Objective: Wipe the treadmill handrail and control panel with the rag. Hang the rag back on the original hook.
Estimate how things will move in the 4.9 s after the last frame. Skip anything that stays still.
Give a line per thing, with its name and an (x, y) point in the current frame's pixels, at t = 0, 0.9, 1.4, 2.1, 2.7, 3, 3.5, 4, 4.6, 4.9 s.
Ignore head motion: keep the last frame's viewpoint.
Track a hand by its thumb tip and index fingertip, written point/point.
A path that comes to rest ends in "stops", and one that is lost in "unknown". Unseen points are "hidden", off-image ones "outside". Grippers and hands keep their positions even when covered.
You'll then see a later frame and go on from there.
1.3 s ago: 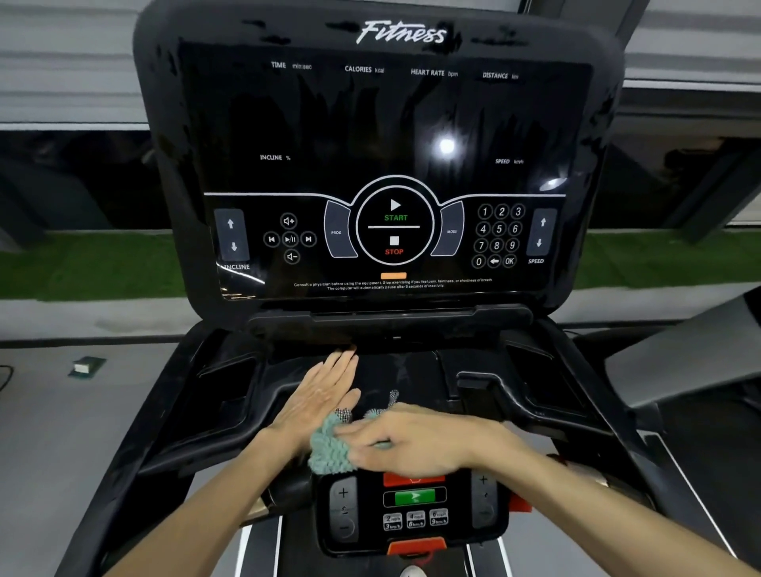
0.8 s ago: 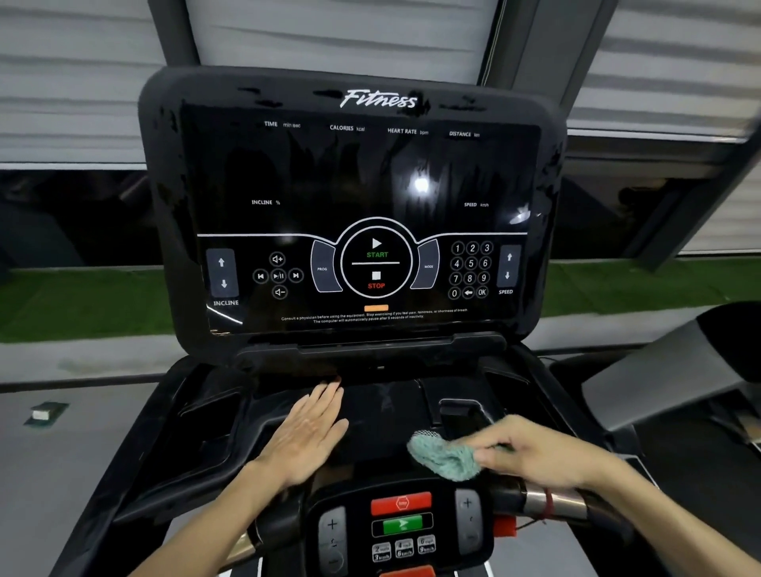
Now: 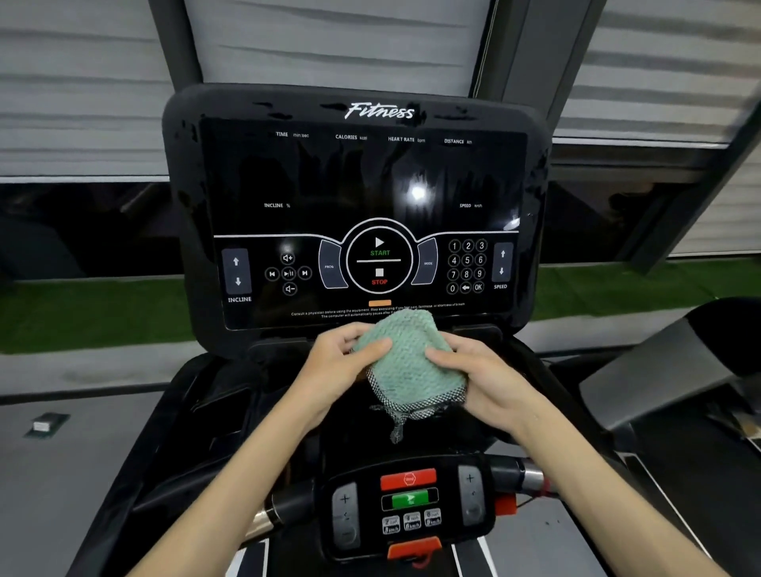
green cleaning rag: (411, 366) (510, 405) (543, 418) (468, 400) (430, 427) (426, 512) outside hidden hidden hidden
left hand: (390, 341)/(391, 334) (522, 435)/(532, 410) (558, 425)/(534, 413) (436, 422)/(399, 374) (429, 335)/(413, 318) (429, 370)/(420, 359) (126, 523)/(86, 486) unknown
right hand: (423, 352)/(404, 340) (512, 362)/(471, 363) (563, 376)/(511, 374) (534, 350)/(491, 357) (497, 410)/(479, 385) (425, 424)/(415, 373) (182, 538)/(136, 494) unknown

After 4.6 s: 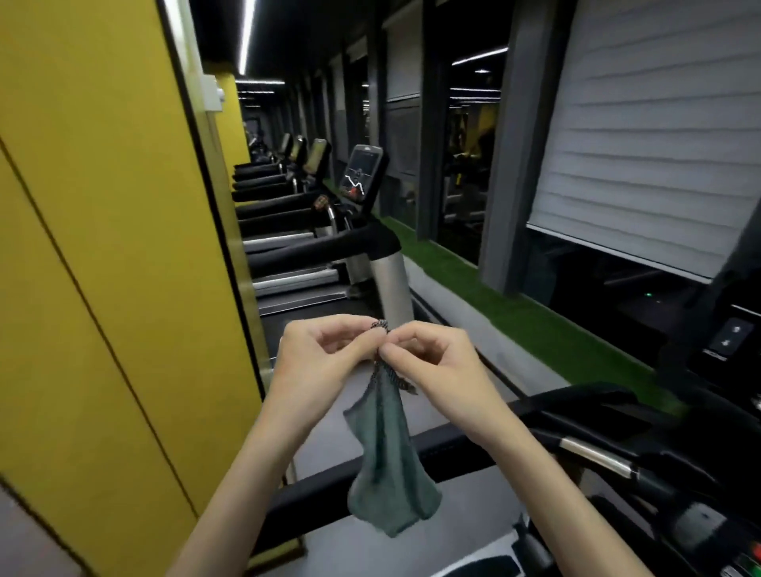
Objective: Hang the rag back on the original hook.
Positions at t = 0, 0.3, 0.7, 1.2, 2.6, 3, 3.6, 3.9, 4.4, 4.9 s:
green cleaning rag: (389, 456) (220, 501) outside outside outside outside outside outside outside outside
left hand: (383, 333)/(384, 324) (197, 369)/(198, 364) outside outside outside outside outside outside outside outside
right hand: (385, 345)/(378, 353) (199, 391)/(201, 390) outside outside outside outside outside outside outside outside

